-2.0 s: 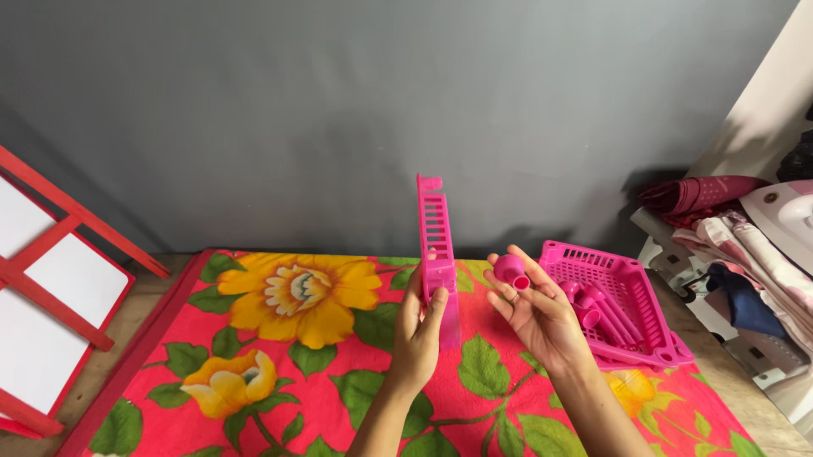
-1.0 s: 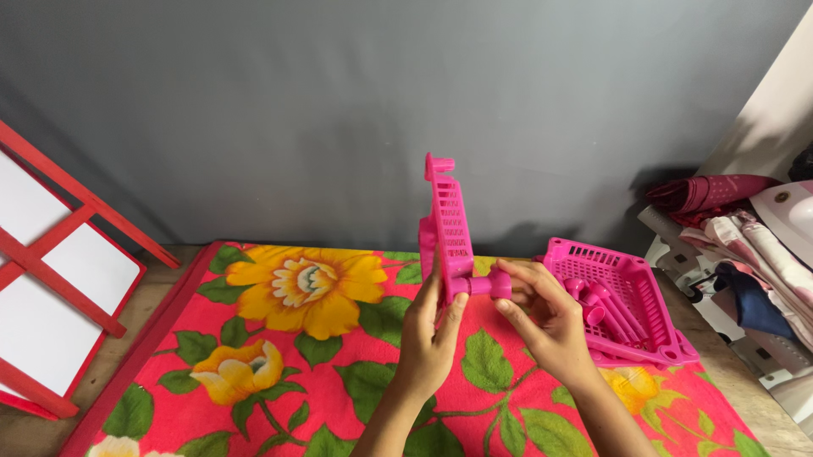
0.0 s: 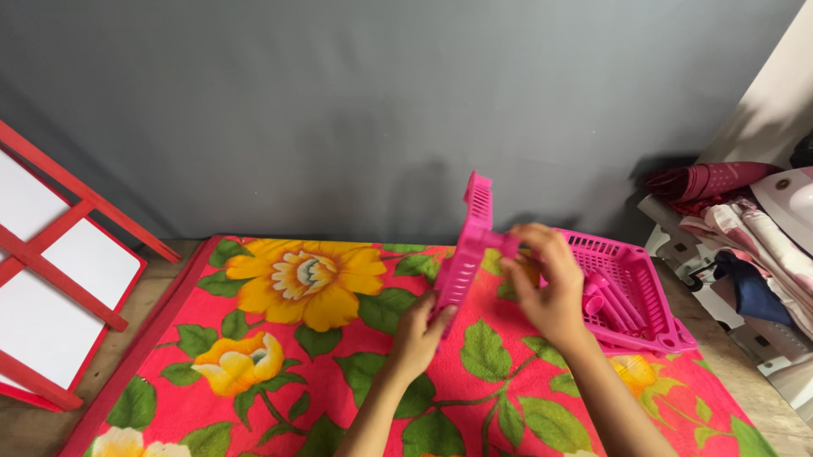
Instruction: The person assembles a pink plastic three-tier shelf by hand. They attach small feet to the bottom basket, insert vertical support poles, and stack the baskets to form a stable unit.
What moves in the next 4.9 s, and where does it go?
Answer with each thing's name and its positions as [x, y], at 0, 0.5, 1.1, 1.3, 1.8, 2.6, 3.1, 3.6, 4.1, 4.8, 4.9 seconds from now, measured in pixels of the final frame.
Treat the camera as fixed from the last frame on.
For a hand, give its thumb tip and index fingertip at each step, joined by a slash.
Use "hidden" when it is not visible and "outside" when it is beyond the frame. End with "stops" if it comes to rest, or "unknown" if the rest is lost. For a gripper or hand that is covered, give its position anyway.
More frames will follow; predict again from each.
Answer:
pink plastic basket tray: [465, 254] [401, 251] [400, 242] [403, 244] [417, 255] [433, 257] [442, 254] [432, 263] [435, 253] [424, 243] [424, 243]
small pink plastic foot: [508, 244] [499, 271] [463, 315] [462, 316] [464, 296] [466, 282] [468, 282] [464, 293] [489, 254] [474, 295] [473, 294]
left hand: [455, 308]/[456, 302] [402, 251]/[410, 254] [405, 237]/[412, 241] [407, 238]/[415, 245] [415, 265]/[433, 266] [432, 286]/[443, 271] [432, 280]/[446, 273] [411, 226]/[419, 231] [461, 289]/[443, 216] [436, 264]/[413, 205] [435, 263]/[412, 203]
right hand: [505, 261]/[516, 237] [507, 291]/[508, 261] [476, 330]/[464, 296] [473, 329]/[462, 298] [473, 308]/[465, 281] [469, 295]/[469, 268] [468, 293]/[473, 273] [458, 308]/[464, 283] [484, 270]/[489, 248] [475, 311]/[477, 282] [473, 312]/[475, 281]

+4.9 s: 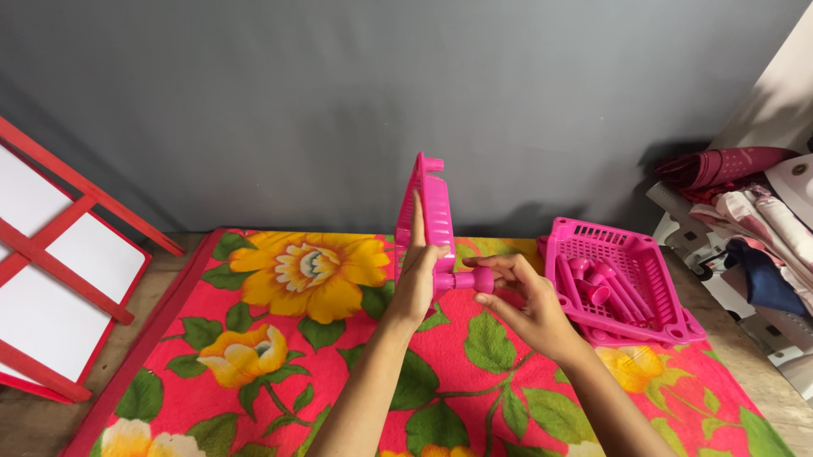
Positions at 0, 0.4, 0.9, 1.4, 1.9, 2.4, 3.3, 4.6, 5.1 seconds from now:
pink plastic basket tray: [428, 228] [429, 228] [430, 235] [430, 235] [435, 236] [435, 239] [451, 247] stops
small pink plastic foot: [478, 279] [475, 281] [473, 288] [477, 291] [477, 295] [476, 300] [469, 339] [468, 346] [468, 346]
small pink plastic foot: [601, 273] [601, 273] [601, 273] [601, 273] [601, 273] [601, 273] [618, 262] [488, 285] [485, 289]
left hand: [439, 249]/[415, 189] [442, 251]/[415, 189] [451, 258]/[422, 196] [453, 258]/[424, 197] [455, 262]/[428, 200] [455, 266]/[432, 206] [458, 282]/[449, 251] [456, 295]/[446, 262] [457, 297]/[447, 263]
right hand: [477, 298]/[479, 267] [476, 298]/[477, 271] [484, 274]/[478, 273] [502, 276]/[484, 274] [487, 267]/[480, 289] [485, 285]/[477, 294] [606, 268]/[622, 253] [501, 305]/[500, 272] [495, 309]/[495, 274]

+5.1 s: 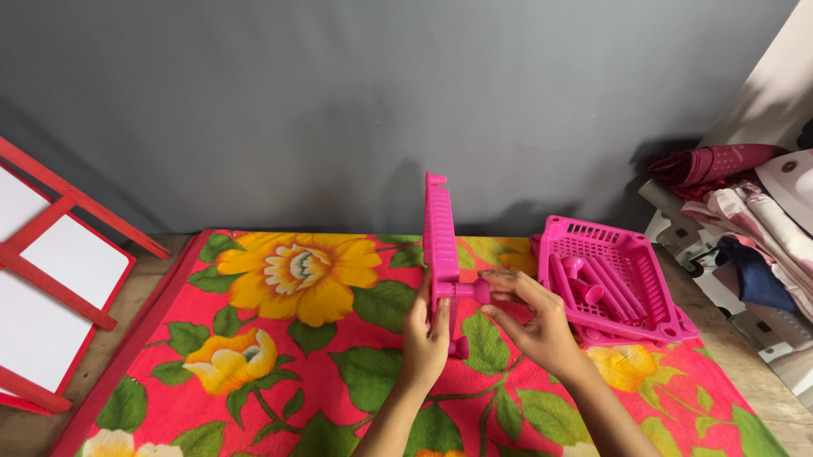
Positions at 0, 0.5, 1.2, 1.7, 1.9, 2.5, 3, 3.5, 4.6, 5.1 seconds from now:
pink plastic basket tray: [441, 254] [453, 255] [449, 256] [447, 257] [444, 257] [451, 253] [446, 256] [442, 265] [457, 260] [468, 256]
small pink plastic foot: [475, 291] [480, 297] [475, 303] [473, 299] [482, 298] [478, 302] [491, 310] [501, 311] [493, 342] [497, 357]
left hand: [447, 298]/[437, 265] [436, 285]/[455, 274] [437, 289]/[455, 283] [450, 289]/[453, 274] [453, 290]/[459, 275] [449, 293]/[465, 288] [454, 303]/[467, 293] [495, 317]/[476, 298] [441, 225]/[434, 207] [475, 267]/[459, 209]
right hand: [484, 309]/[485, 274] [480, 304]/[483, 284] [473, 310]/[476, 294] [491, 275]/[474, 292] [491, 274]/[475, 291] [491, 282]/[481, 296] [489, 309]/[500, 285] [501, 317]/[515, 300] [500, 333]/[508, 331] [535, 318]/[520, 292]

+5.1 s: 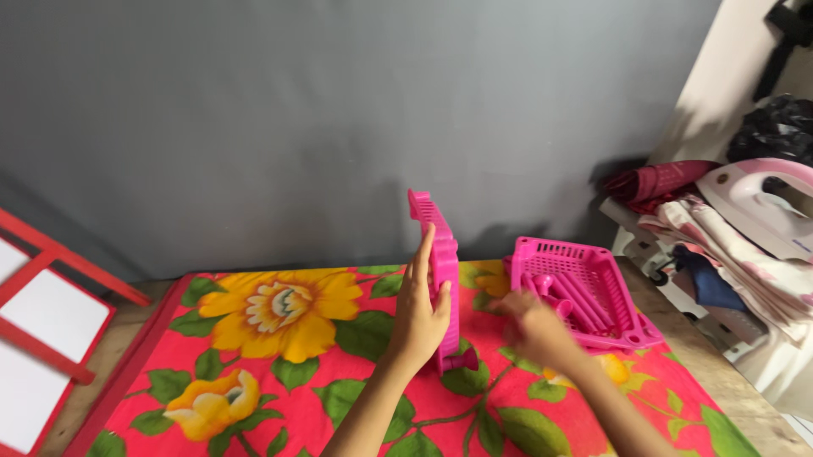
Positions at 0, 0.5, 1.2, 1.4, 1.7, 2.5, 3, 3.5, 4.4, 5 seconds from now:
pink plastic basket tray: [440, 273] [440, 271] [440, 268] [437, 268] [434, 266] [423, 273] [387, 278] [390, 279] [404, 274] [406, 278]
small pink plastic foot: [465, 361] [458, 358] [462, 361] [458, 361] [452, 359] [441, 363] [419, 365] [416, 365] [418, 376] [416, 379]
small pink plastic foot: [544, 284] [534, 265] [522, 238] [505, 249] [481, 260] [459, 267] [415, 270] [421, 267] [419, 276] [427, 280]
left hand: [447, 283]/[428, 229] [449, 296]/[445, 249] [452, 304]/[446, 256] [449, 304]/[443, 256] [447, 303]/[440, 254] [431, 308]/[416, 253] [396, 309]/[369, 252] [402, 314]/[380, 259] [417, 317]/[379, 257] [428, 312]/[389, 251]
right hand: [512, 330]/[495, 306] [541, 282]/[540, 264] [537, 245]/[515, 237] [521, 253]/[510, 253] [495, 270]/[493, 260] [466, 282]/[460, 251] [424, 286]/[420, 253] [427, 269]/[427, 254] [429, 258]/[431, 268] [434, 272]/[434, 270]

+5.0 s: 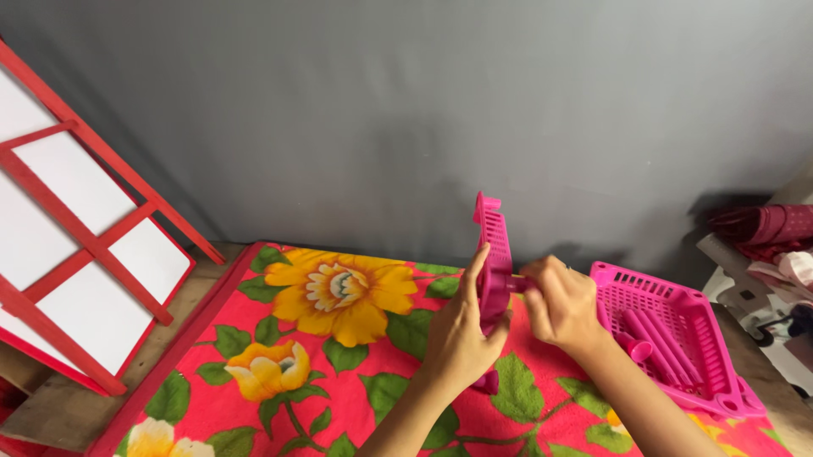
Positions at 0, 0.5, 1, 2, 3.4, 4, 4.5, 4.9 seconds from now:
pink plastic basket tray: [493, 277] [477, 271] [449, 248] [443, 258] [448, 261] stops
small pink plastic foot: hidden hidden [466, 189] [450, 193] [456, 194] [468, 200] stops
small pink plastic foot: [489, 382] [486, 384] [476, 276] hidden hidden hidden hidden hidden
small pink plastic foot: [518, 283] [517, 282] [478, 307] [467, 353] [472, 355] [476, 360] stops
small pink plastic foot: [638, 349] [638, 349] [638, 349] hidden [489, 290] [492, 297] [478, 299] [479, 297]
left hand: [510, 316]/[480, 247] [507, 320]/[483, 249] [426, 248]/[401, 206] [464, 303]/[449, 267] [470, 308]/[453, 268] [476, 314]/[461, 275] stops
right hand: [524, 276]/[524, 274] [524, 251]/[527, 281] [478, 296]/[487, 307] [622, 330]/[631, 322] [491, 306]/[492, 273] [495, 289]/[495, 287] [486, 292]/[487, 294] [493, 276]/[489, 293]

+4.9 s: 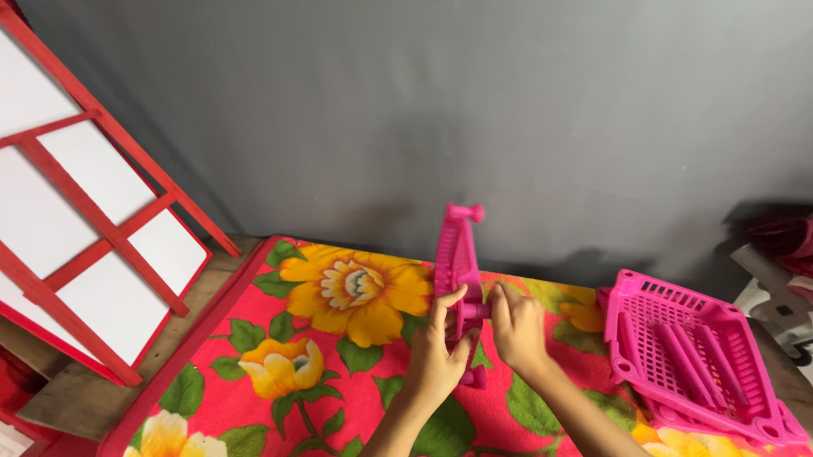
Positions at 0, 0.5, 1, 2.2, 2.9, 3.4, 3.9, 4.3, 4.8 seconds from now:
pink plastic basket tray: [457, 273] [453, 272] [454, 288] [443, 311] [452, 312] stops
small pink plastic foot: [476, 377] [470, 374] [448, 379] [377, 365] [387, 366] stops
small pink plastic foot: [485, 310] [496, 310] [538, 262] [513, 359] [525, 360] [525, 360] [525, 360] [525, 360] hidden
pink plastic support pole: [628, 340] [628, 340] [628, 340] [628, 340] [636, 292] [642, 261] [403, 301] [378, 311] [360, 320]
left hand: [476, 331]/[464, 288] [483, 329]/[474, 286] [404, 361]/[433, 336] [364, 311]/[372, 296] [372, 313]/[378, 299] [379, 308]/[384, 291] [379, 317]/[384, 315] stops
right hand: [501, 290]/[496, 306] [494, 288]/[494, 313] [572, 262]/[543, 257] [526, 324]/[528, 313] [645, 305]/[655, 304] [625, 278]/[634, 270] [407, 319]/[403, 301] [392, 330]/[386, 312] [379, 314]/[371, 299]

